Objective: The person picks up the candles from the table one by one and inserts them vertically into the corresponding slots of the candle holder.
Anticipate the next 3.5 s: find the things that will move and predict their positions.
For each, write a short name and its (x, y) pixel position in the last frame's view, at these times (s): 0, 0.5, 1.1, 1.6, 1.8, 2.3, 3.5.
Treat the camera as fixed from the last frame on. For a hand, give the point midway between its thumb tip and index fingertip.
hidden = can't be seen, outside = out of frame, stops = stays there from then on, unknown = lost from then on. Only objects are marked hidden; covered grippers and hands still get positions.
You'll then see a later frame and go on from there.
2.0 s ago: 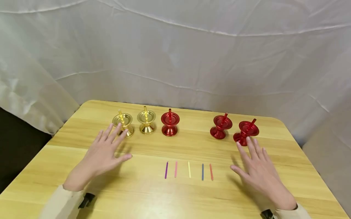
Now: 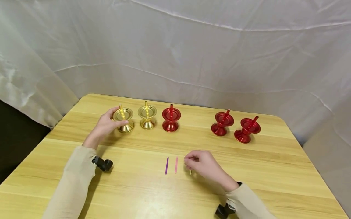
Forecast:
purple candle: (167, 166) (167, 166) (166, 167) (167, 161) (166, 162) (172, 156) (150, 115)
right hand: (185, 160) (170, 163) (168, 164) (171, 164) (168, 165) (170, 154) (151, 114)

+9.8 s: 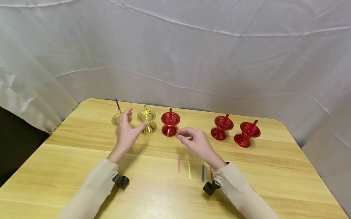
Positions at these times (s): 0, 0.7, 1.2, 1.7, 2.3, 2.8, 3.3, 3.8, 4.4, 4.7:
coral red candle: (212, 173) (212, 173) (212, 173) (212, 173) (212, 173) (211, 168) (213, 164) (207, 152) (175, 117) (161, 103)
left hand: (140, 115) (149, 112) (150, 114) stops
right hand: (178, 135) (185, 142) (195, 143) (209, 154) (213, 170) (211, 170) (214, 164) (206, 149) (176, 114) (162, 101)

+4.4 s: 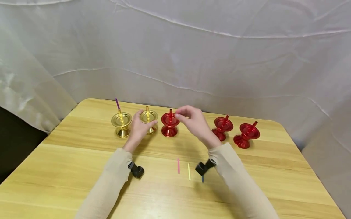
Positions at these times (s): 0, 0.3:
coral red candle: (175, 117) (162, 104)
right hand: (176, 115) (162, 101)

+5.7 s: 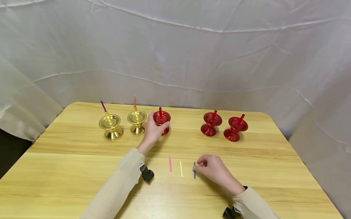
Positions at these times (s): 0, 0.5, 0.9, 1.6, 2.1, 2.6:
blue candle: (195, 170) (196, 168) (194, 165) (190, 142) (172, 113) (160, 103)
right hand: (196, 167) (196, 168) (197, 166) (188, 139) (173, 111) (161, 100)

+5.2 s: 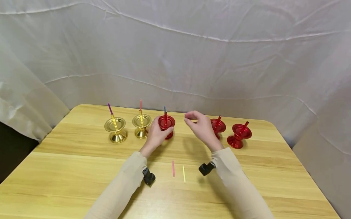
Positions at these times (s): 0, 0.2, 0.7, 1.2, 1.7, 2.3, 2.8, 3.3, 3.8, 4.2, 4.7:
pink candle: (173, 168) (173, 168) (173, 168) (173, 168) (173, 168) (173, 168) (173, 169) (176, 166) (177, 160) (186, 136) (207, 115)
left hand: (167, 121) (167, 122) (167, 121) (167, 121) (165, 121) (164, 134) (172, 169) (174, 168) (178, 161) (189, 138) (209, 118)
right hand: (186, 118) (197, 120) (221, 124) (221, 125) stops

